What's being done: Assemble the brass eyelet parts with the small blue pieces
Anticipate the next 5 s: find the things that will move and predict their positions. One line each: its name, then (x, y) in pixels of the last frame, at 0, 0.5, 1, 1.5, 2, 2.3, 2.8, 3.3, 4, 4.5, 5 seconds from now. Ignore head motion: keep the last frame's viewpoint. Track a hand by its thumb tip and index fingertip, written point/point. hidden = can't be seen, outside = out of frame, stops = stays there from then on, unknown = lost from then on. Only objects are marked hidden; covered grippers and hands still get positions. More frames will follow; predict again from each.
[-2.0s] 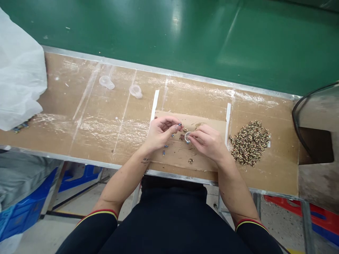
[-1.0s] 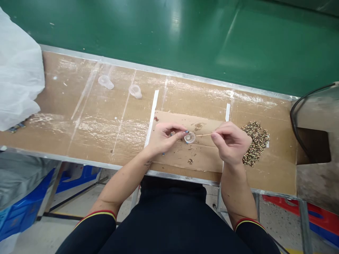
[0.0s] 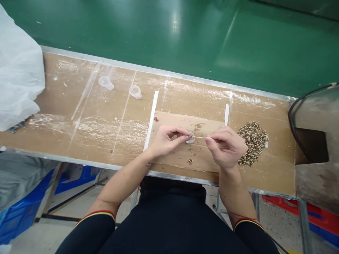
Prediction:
small blue piece: (190, 136) (184, 131) (181, 126) (180, 126) (186, 131) (186, 135) (187, 138) (189, 137) (188, 137) (188, 136) hidden
thin wooden stick: (200, 138) (192, 139) hidden hidden hidden hidden hidden hidden hidden hidden hidden
brass eyelet part: (190, 162) (190, 162) (190, 162) (190, 158) (196, 134) (192, 136) (189, 137) (189, 137) (188, 137) (188, 136) (190, 133)
left hand: (192, 138)/(191, 137) (185, 134)/(182, 132) (182, 130)/(179, 128) (182, 129)/(179, 127) (186, 134)/(184, 132) (187, 137)/(184, 136) (187, 140)/(186, 139) (187, 138)/(187, 139) (186, 138)/(186, 140) (186, 138)/(189, 141) (186, 136)/(186, 129)
right hand: (207, 136)/(207, 139) (193, 142)/(189, 139) (192, 164)/(191, 164) (193, 158)/(191, 161) (197, 132)/(194, 138) (193, 136)/(190, 142) (191, 137)/(189, 142) (190, 137)/(188, 141) (190, 137)/(187, 140) (190, 137)/(187, 140) (194, 134)/(190, 136)

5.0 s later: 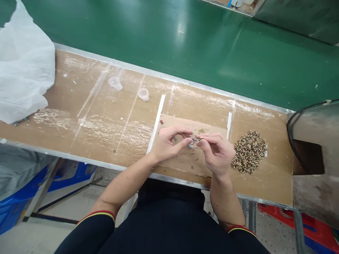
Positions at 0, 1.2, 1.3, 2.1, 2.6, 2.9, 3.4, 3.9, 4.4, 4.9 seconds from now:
brass eyelet part: (198, 138) (201, 142) (204, 141) (206, 142) (206, 142) (206, 143) (204, 142) (201, 144) (198, 144) (197, 145)
small blue piece: hidden (175, 139) (175, 139) hidden hidden hidden (188, 139) (194, 142) (194, 143) (194, 145)
left hand: (193, 140)/(193, 134) (175, 126)/(179, 127) (172, 127)/(176, 129) (174, 140)/(176, 143) (171, 130)/(174, 134) (172, 133)/(172, 136) (188, 140)/(188, 139) (196, 146)/(192, 144) (196, 148)/(190, 147) (194, 147)/(194, 151)
right hand: (200, 139)/(197, 141) (202, 140)/(199, 143) (205, 140)/(203, 142) (206, 142)/(204, 144) (207, 141)/(204, 144) (207, 142)/(204, 144) (206, 142)/(202, 144) (202, 143)/(199, 145) (199, 143)/(196, 146) (198, 145)/(196, 149)

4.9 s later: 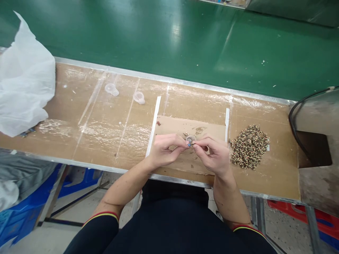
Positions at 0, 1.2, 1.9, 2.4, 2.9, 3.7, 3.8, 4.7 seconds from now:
brass eyelet part: (192, 144) (193, 140) (193, 143) (192, 142) (190, 142) (131, 128) stops
small blue piece: (189, 144) (189, 140) (190, 142) (190, 141) (189, 141) (128, 127) stops
left hand: (190, 146)/(189, 150) (190, 143)/(188, 142) (190, 146)/(189, 144) (191, 144)/(191, 144) (190, 143)/(190, 144) (110, 125)/(110, 136) (95, 132)/(97, 150) (140, 156)/(134, 173)
right hand: (193, 143)/(192, 148) (195, 141)/(191, 136) (193, 143)/(190, 139) (192, 142)/(189, 144) (191, 142)/(188, 145) (185, 145)/(184, 143) (185, 144)/(185, 142) (196, 139)/(197, 142)

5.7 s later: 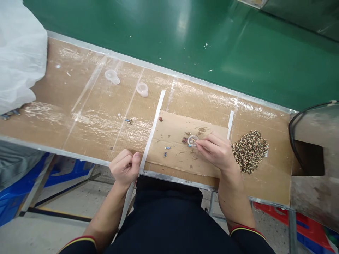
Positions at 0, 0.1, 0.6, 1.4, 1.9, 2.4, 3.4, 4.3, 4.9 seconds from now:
right hand: (196, 141)/(196, 147) (197, 141)/(196, 147) (200, 141)/(199, 146) (203, 141)/(201, 145) (203, 141)/(202, 146) (196, 142)/(198, 147) stops

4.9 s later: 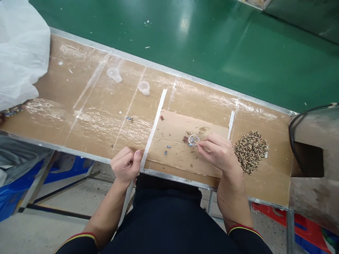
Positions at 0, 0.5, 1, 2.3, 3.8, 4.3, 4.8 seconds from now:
thin wooden stick: (196, 143) (196, 143) (194, 142) (194, 142) (200, 139) (204, 136) (207, 135)
right hand: (199, 142)/(198, 149) (198, 142)/(197, 148) (195, 141)/(194, 145) (195, 141)/(196, 145) (202, 139)/(201, 142) (208, 135)/(207, 139) (211, 134)/(210, 137)

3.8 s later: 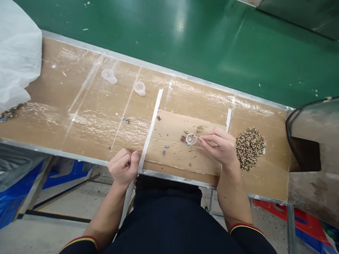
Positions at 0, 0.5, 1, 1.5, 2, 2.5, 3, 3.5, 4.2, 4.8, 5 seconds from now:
thin wooden stick: (198, 138) (201, 134) (204, 133) (196, 139) (212, 136) (202, 144) (194, 142) (202, 142) (218, 141) (215, 141) (214, 142)
small blue piece: (164, 153) (164, 153) (164, 153) (164, 153) (171, 145) (179, 135) (189, 122) (189, 123) (201, 138) stops
left hand: (136, 151)/(130, 169) (136, 151)/(129, 169) (137, 151)/(129, 169) (138, 152)/(132, 169) (164, 155)/(163, 158) (161, 151)/(163, 153) (196, 123)/(187, 120) (190, 124)/(186, 122) (204, 141)/(196, 138) stops
right hand: (200, 138)/(199, 141) (205, 133)/(204, 137) (209, 132)/(208, 135) (199, 139)/(198, 142) (216, 138)/(212, 138) (205, 141)/(204, 144) (196, 143)/(194, 144) (190, 137)/(190, 139) (230, 139)/(227, 144) (224, 139)/(223, 143) (224, 139)/(223, 143)

